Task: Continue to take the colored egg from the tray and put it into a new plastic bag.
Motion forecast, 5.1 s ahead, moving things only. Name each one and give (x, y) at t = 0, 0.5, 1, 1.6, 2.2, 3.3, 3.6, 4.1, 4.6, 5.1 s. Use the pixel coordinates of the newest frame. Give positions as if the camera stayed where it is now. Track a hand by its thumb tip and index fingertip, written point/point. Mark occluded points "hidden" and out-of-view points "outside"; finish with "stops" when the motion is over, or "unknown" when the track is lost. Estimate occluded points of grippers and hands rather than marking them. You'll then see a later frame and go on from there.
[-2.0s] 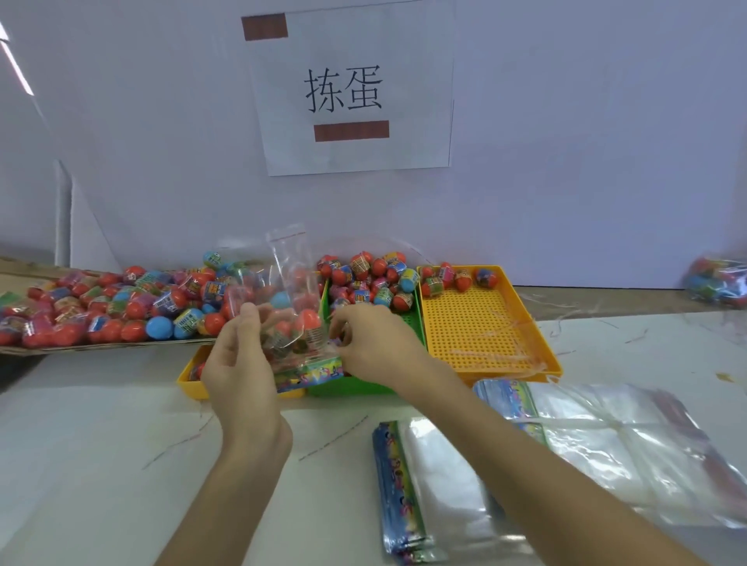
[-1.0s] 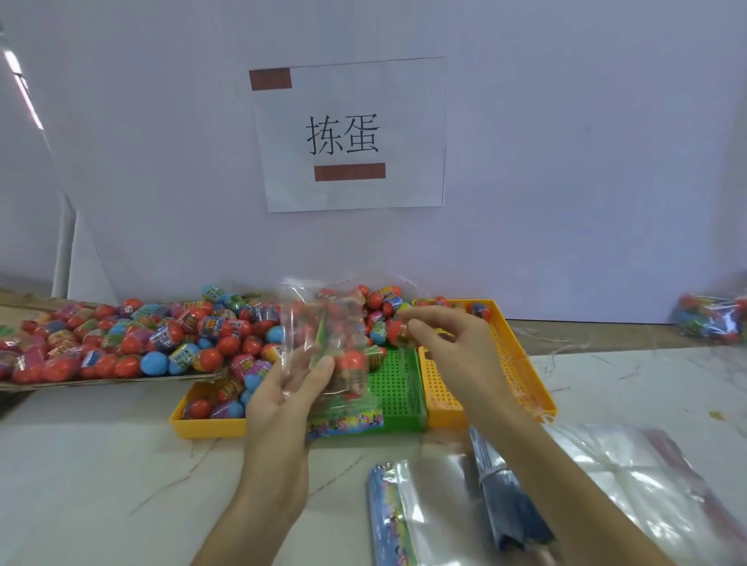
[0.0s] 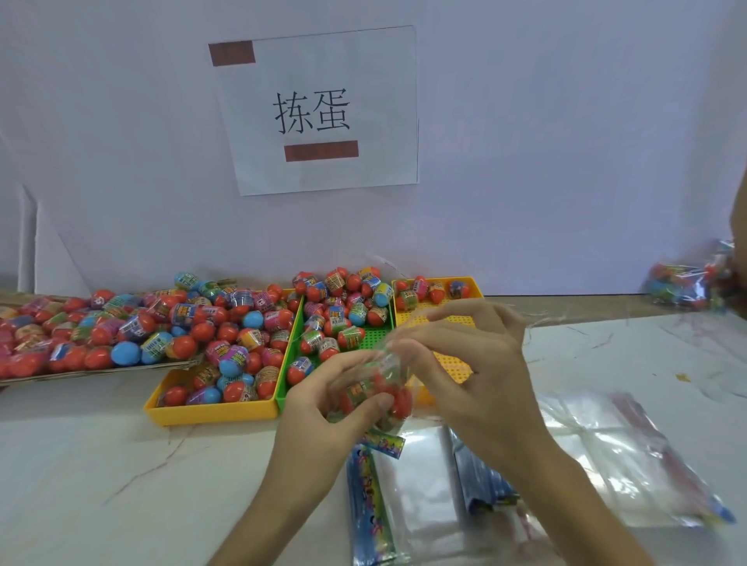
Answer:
clear plastic bag with colorful header: (376, 391) (289, 352) (260, 345) (306, 347) (362, 364) (361, 361) (360, 360) (351, 359) (350, 373) (355, 403)
red toy egg with green label: (385, 370) (282, 323) (235, 326) (276, 332) (345, 358) (342, 356) (343, 354) (329, 350) (322, 363) (329, 397)
red toy egg with blue label: hidden hidden hidden (389, 282) (393, 314) (378, 346) (381, 351) (363, 339) (351, 357) (357, 387)
left hand: (393, 399)/(391, 354) (286, 345)/(295, 329) (261, 334)/(271, 320) (302, 344)/(304, 328) (364, 378)/(365, 343) (359, 373)/(359, 339) (359, 373)/(360, 340) (351, 362)/(356, 334) (317, 351)/(327, 328) (305, 358)/(324, 357)
right hand: (400, 336)/(386, 342) (449, 325)/(429, 323) (324, 362)/(305, 353) (393, 265)/(388, 264) (390, 294)/(397, 293) (404, 289)/(396, 281) (399, 297)/(376, 326) (380, 320)/(377, 327) (374, 338)/(368, 337) (380, 351)/(379, 365)

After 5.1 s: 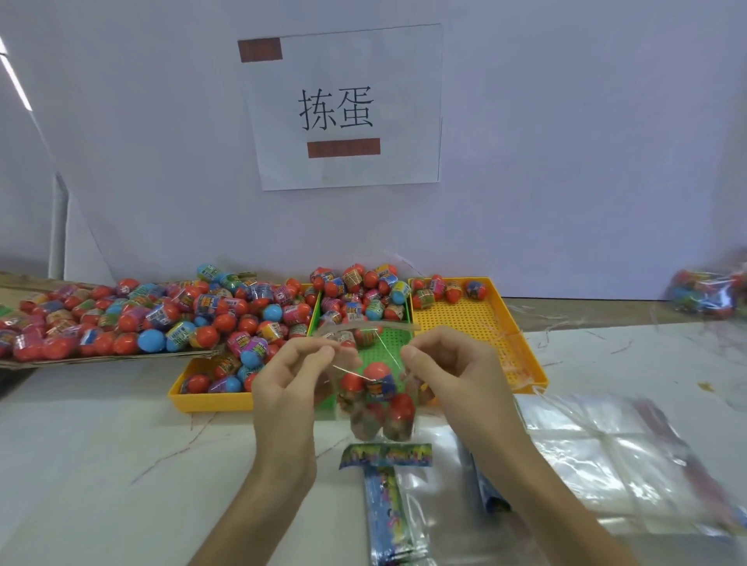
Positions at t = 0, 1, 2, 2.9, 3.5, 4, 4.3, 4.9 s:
clear plastic bag with colorful header: (376, 397) (395, 454) (400, 473) (331, 410) (340, 417) (345, 415) (346, 415) (335, 412)
red toy egg with blue label: (378, 382) (407, 431) (414, 443) (337, 405) (344, 409) (353, 412) (353, 412) (341, 403)
thin clear adhesive backing strip: hidden hidden (400, 382) (558, 315) (600, 343) hidden hidden hidden
left hand: (327, 351)/(346, 351) (380, 371)/(396, 361) (396, 381)/(406, 392) (294, 334)/(316, 337) (302, 336)/(323, 341) (311, 338)/(332, 343) (310, 340)/(333, 344) (294, 338)/(310, 334)
right hand: (401, 347)/(401, 361) (387, 358)/(382, 356) (402, 357)/(402, 366) (576, 318)/(565, 301) (637, 286)/(579, 327) (555, 340)/(578, 329) (645, 262)/(565, 262) (346, 440)/(383, 393)

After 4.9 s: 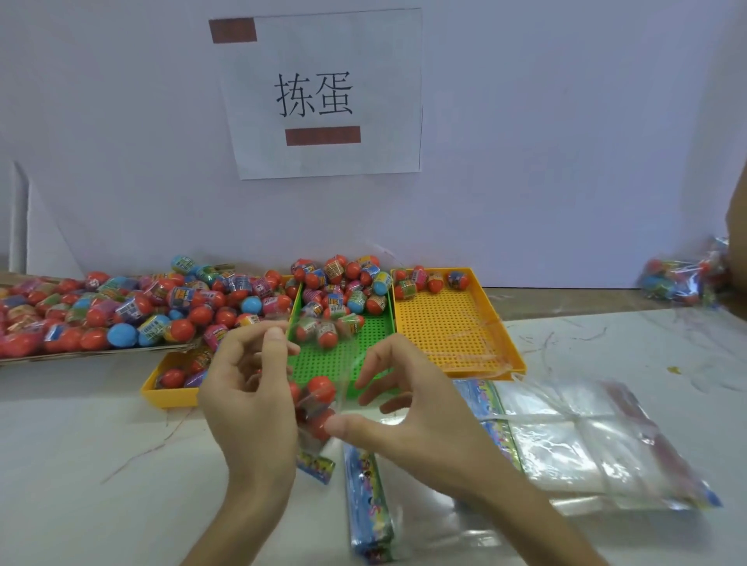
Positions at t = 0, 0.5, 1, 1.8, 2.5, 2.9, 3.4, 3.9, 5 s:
clear plastic bag with colorful header: (313, 403) (370, 401) (418, 393) (395, 374) (400, 380) (399, 382) (398, 395) (392, 399) (409, 413)
red toy egg with green label: hidden hidden hidden (367, 359) (370, 369) (364, 360) (362, 365) (355, 369) hidden
red toy egg with blue label: (319, 393) (380, 391) (418, 378) (396, 354) (402, 359) (400, 353) (401, 354) (394, 359) (405, 371)
left hand: (270, 328)/(286, 324) (312, 317)/(331, 323) (408, 395)/(400, 363) (351, 349)/(357, 348) (370, 349)/(371, 341) (348, 346)/(368, 335) (346, 345)/(368, 333) (326, 342)/(358, 337) (355, 353)/(347, 387)
right hand: (323, 430)/(362, 382) (391, 346)/(399, 354) (437, 316)/(442, 328) (408, 339)/(416, 350) (417, 337)/(425, 339) (420, 338)/(407, 326) (421, 336)/(413, 340) (422, 334)/(396, 336) (456, 350)/(445, 379)

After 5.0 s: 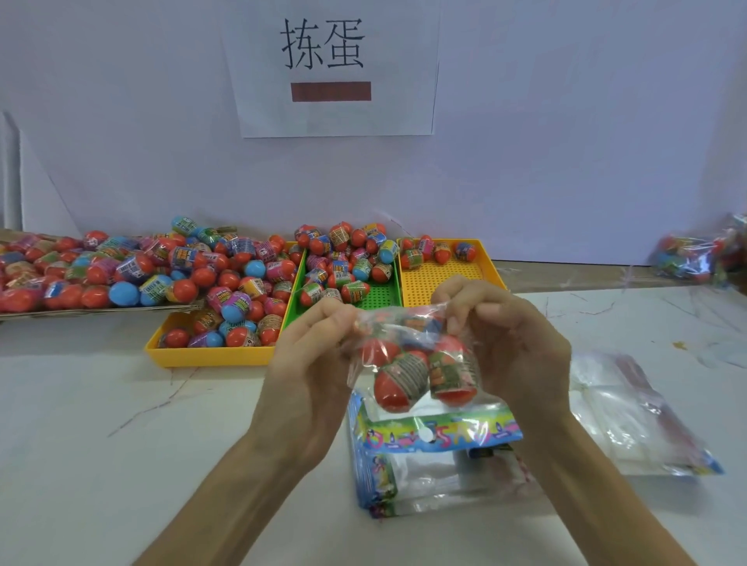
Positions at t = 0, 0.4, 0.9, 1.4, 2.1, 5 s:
clear plastic bag with colorful header: (420, 373) (401, 347) (382, 353) (369, 359) (405, 321) (381, 342)
red toy egg with blue label: (418, 331) (406, 303) hidden hidden (381, 303) hidden
left hand: (366, 313)/(358, 345) (358, 321)/(348, 314) (377, 332)/(358, 333) (377, 331)/(371, 341) (381, 323)/(388, 304) (369, 311)/(371, 303)
right hand: (470, 313)/(459, 340) (438, 301)/(419, 292) (386, 308)/(350, 330) (379, 330)/(348, 341) (426, 298)/(401, 263) (424, 313)/(403, 293)

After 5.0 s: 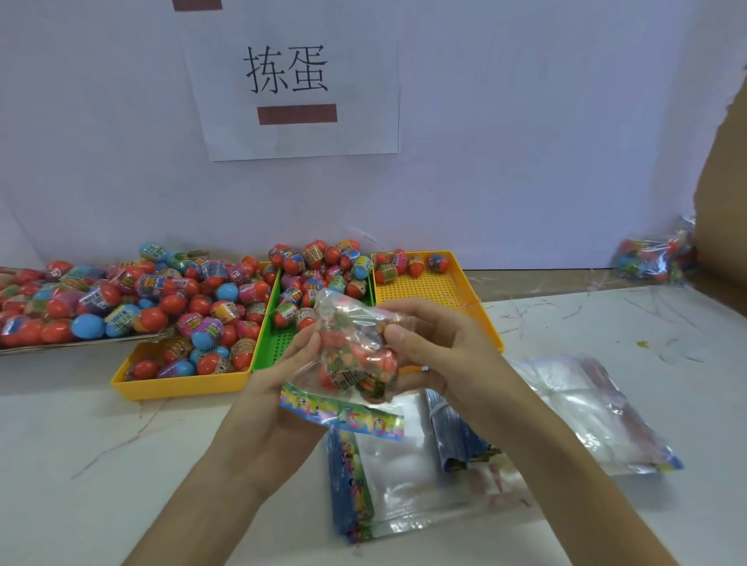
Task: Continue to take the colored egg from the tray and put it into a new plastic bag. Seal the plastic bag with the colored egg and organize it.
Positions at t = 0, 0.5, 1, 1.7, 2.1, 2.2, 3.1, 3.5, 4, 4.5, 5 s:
clear plastic bag with colorful header: (350, 362) (441, 319) hidden hidden hidden hidden hidden hidden hidden hidden hidden
clear plastic bag with colorful header: (403, 467) (403, 467) (403, 467) (403, 467) (404, 445) (402, 443) (334, 359) (337, 366) (335, 404) (367, 434) (341, 434)
right hand: (389, 332)/(370, 312) (470, 292)/(453, 287) (519, 231)/(497, 231) (384, 322)/(372, 326) (391, 319)/(379, 325) (391, 320)/(378, 325) (402, 296)/(391, 297) (392, 324)/(383, 310) (362, 356)/(361, 335) (368, 357)/(360, 349) (357, 353)/(355, 353)

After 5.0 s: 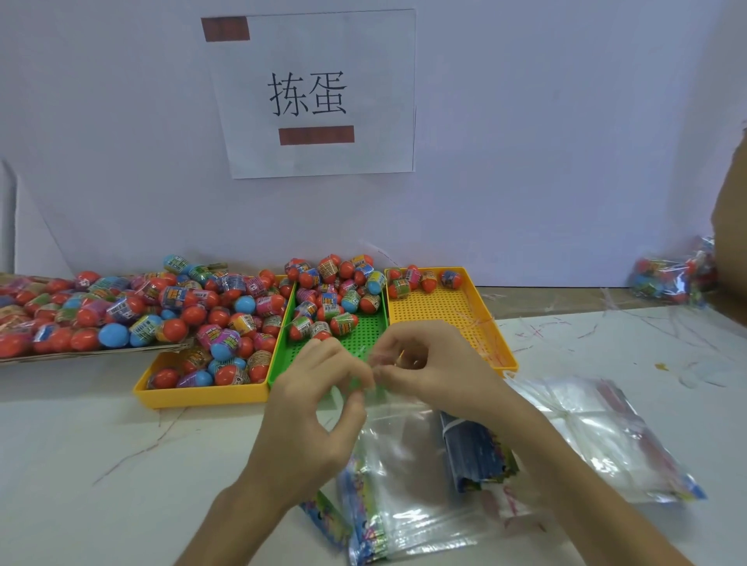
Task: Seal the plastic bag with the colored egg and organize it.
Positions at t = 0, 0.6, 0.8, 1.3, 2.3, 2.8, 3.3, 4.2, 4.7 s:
clear plastic bag with colorful header: (356, 449) (325, 415) (328, 411) (327, 396) (333, 409) (335, 407) (336, 407) (330, 409) (316, 397)
red toy egg with green label: (343, 323) (343, 323) (344, 322) (380, 284) (363, 363) (371, 363) (372, 362) (346, 400) hidden
left hand: (363, 388)/(368, 391) (363, 374)/(367, 380) (363, 373)/(367, 375) (373, 373)/(369, 353) (397, 399)/(371, 386) (399, 398)/(380, 378) (393, 392)/(388, 384) (390, 394)/(384, 395) (382, 398)/(375, 402)
right hand: (371, 369)/(370, 368) (403, 309)/(394, 303) (359, 319)/(348, 308) (381, 285)/(366, 271) (369, 342)/(367, 349) (375, 341)/(381, 345) (376, 341)/(369, 347) (377, 341)/(364, 350) (340, 318)/(328, 302)

